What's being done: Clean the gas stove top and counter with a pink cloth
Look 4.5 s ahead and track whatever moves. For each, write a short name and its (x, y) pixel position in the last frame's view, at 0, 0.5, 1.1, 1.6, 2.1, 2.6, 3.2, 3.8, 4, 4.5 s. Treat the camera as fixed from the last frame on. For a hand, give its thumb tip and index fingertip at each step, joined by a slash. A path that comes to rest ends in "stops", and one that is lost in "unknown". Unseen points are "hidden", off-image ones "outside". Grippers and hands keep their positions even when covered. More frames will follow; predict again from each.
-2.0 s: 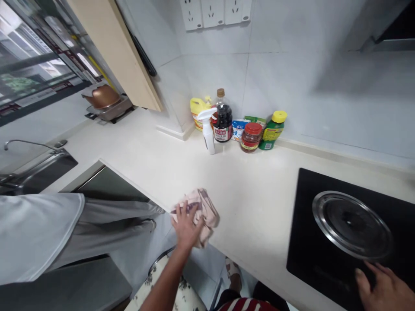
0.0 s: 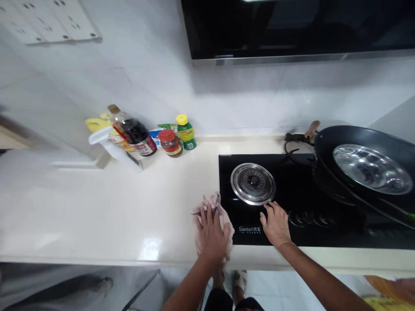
pink cloth: (213, 226) (223, 262) (180, 257) (118, 256) (233, 255) (245, 258) (295, 253) (350, 250) (352, 239) (265, 241)
left hand: (224, 223)/(218, 208) (243, 277)/(232, 258) (180, 272)/(181, 259) (121, 275)/(122, 253) (241, 278)/(242, 256) (223, 265)/(225, 249) (192, 233)/(190, 227) stops
right hand: (262, 212)/(263, 205) (263, 213)/(264, 206) (264, 216)/(266, 208) (263, 215)/(265, 208) (263, 211)/(263, 205) (228, 285)/(223, 261) (282, 266)/(276, 251) (360, 242)/(359, 229) (357, 224)/(366, 219) (247, 239)/(247, 220)

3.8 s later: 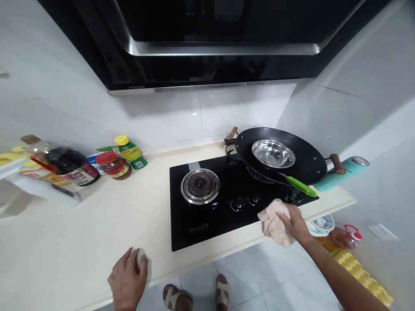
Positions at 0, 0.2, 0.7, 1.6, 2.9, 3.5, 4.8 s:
pink cloth: (276, 221) (278, 212) (214, 238) (226, 196) (185, 223) (188, 226) (217, 172)
left hand: (141, 256)/(138, 251) (141, 256)/(139, 251) (141, 258)/(138, 253) (131, 255)/(126, 248) stops
right hand: (279, 212)/(279, 202) (276, 199)/(283, 194) (198, 243)/(198, 224) (221, 189)/(219, 182) (169, 232)/(167, 212) (172, 240)/(167, 224) (216, 170)/(219, 168)

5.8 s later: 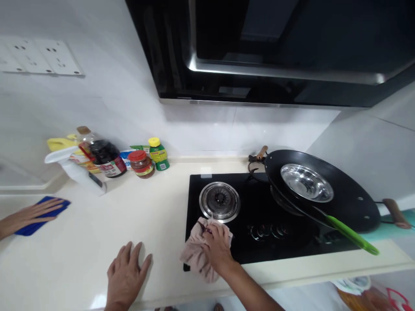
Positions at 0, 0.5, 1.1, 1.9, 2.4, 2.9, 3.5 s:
pink cloth: (205, 248) (248, 211) (259, 212) (261, 253) (274, 237) (257, 208) (227, 238)
right hand: (204, 243)/(201, 236) (247, 207)/(241, 200) (253, 208)/(259, 205) (265, 278)/(255, 258) (278, 227)/(276, 225) (258, 199)/(258, 197) (217, 228)/(215, 220)

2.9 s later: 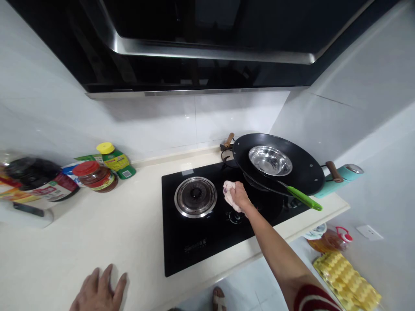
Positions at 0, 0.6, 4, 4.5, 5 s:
pink cloth: (232, 195) (206, 232) (283, 221) (291, 214) (211, 264)
right hand: (232, 187)/(232, 184) (195, 225)/(192, 218) (296, 206)/(292, 205) (284, 206)/(291, 199) (203, 270)/(207, 247)

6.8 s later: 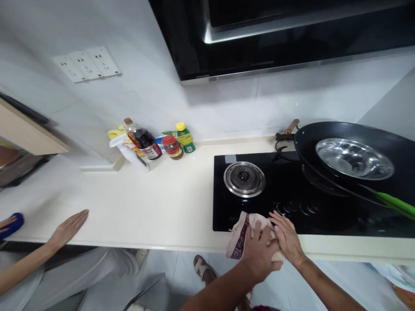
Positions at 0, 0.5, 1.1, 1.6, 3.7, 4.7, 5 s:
pink cloth: (252, 238) (191, 239) (127, 229) (194, 231) (206, 176) (250, 153) (261, 160)
left hand: (282, 264)/(280, 238) (203, 260)/(199, 237) (139, 217)/(131, 211) (209, 238)/(208, 214) (209, 171)/(209, 165) (264, 154)/(259, 145) (274, 168)/(272, 157)
right hand: (276, 227)/(267, 220) (273, 231)/(268, 224) (270, 234)/(265, 219) (271, 234)/(268, 221) (267, 226)/(260, 215) (267, 221)/(260, 211) (266, 221)/(260, 211)

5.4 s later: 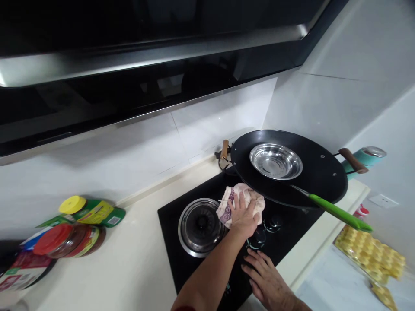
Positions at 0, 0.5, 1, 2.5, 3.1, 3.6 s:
pink cloth: (241, 206) (240, 222) (226, 257) (191, 196) (216, 199) (232, 232)
left hand: (259, 214)/(253, 198) (253, 237)/(249, 218) (241, 282)/(239, 255) (205, 196)/(198, 186) (232, 210)/(229, 197) (247, 252)/(246, 230)
right hand: (256, 279)/(241, 269) (256, 275)/(246, 267) (257, 273)/(252, 268) (253, 270)/(250, 266) stops

